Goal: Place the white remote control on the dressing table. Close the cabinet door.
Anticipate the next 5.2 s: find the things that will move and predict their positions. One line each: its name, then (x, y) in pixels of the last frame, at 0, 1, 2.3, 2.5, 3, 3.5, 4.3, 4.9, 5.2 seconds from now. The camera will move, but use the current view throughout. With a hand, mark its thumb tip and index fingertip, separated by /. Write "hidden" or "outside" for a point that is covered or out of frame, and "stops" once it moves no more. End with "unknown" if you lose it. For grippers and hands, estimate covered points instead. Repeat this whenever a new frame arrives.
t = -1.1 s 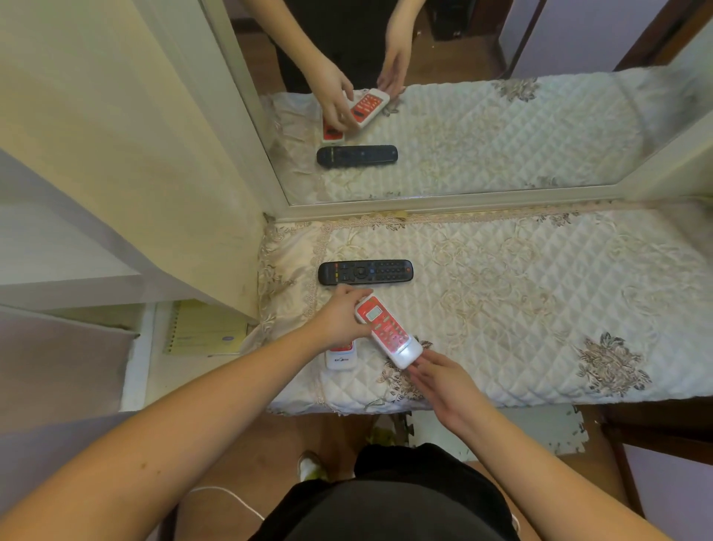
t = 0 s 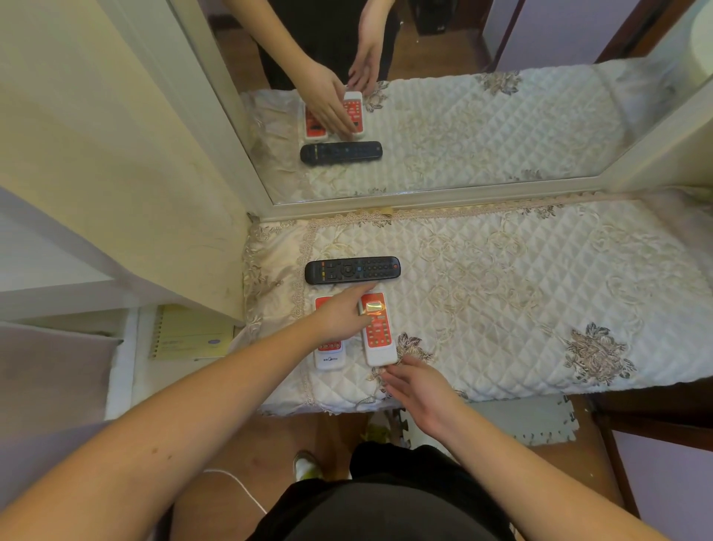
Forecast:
left hand: (371, 315)/(370, 280) (313, 379)/(297, 345) outside outside outside unknown
right hand: (391, 370)/(400, 358) (355, 358)/(360, 330) outside outside outside unknown

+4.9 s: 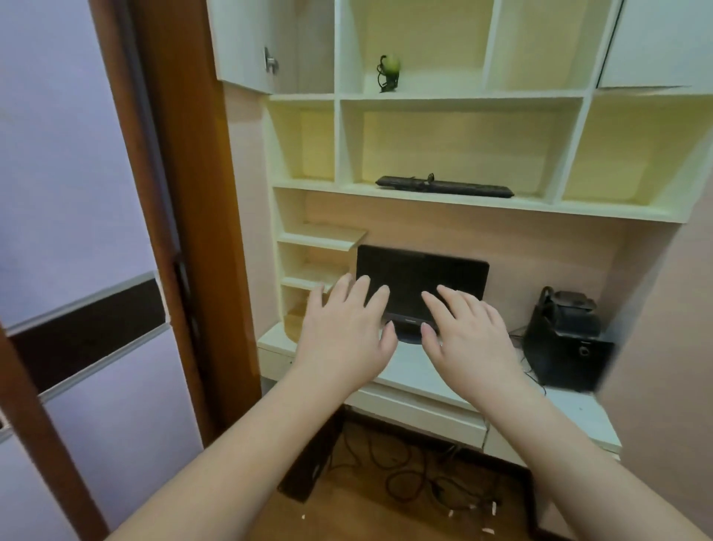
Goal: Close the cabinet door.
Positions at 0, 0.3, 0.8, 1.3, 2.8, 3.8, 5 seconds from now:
white cabinet door with metal handle: (239, 36) (239, 36) (239, 36) (239, 36) (204, 8) (234, 8) (275, 21)
left hand: (393, 316)/(387, 276) (388, 254)/(380, 224) (334, 190)/(329, 168) (240, 149)/(241, 129) (219, 87)/(214, 69) (276, 89)/(270, 55) (322, 97)/(324, 81)
right hand: (423, 323)/(425, 289) (418, 265)/(420, 240) (362, 200)/(361, 176) (267, 152)/(269, 133) (244, 71)/(241, 54) (285, 46)/(273, 31) (326, 62)/(318, 38)

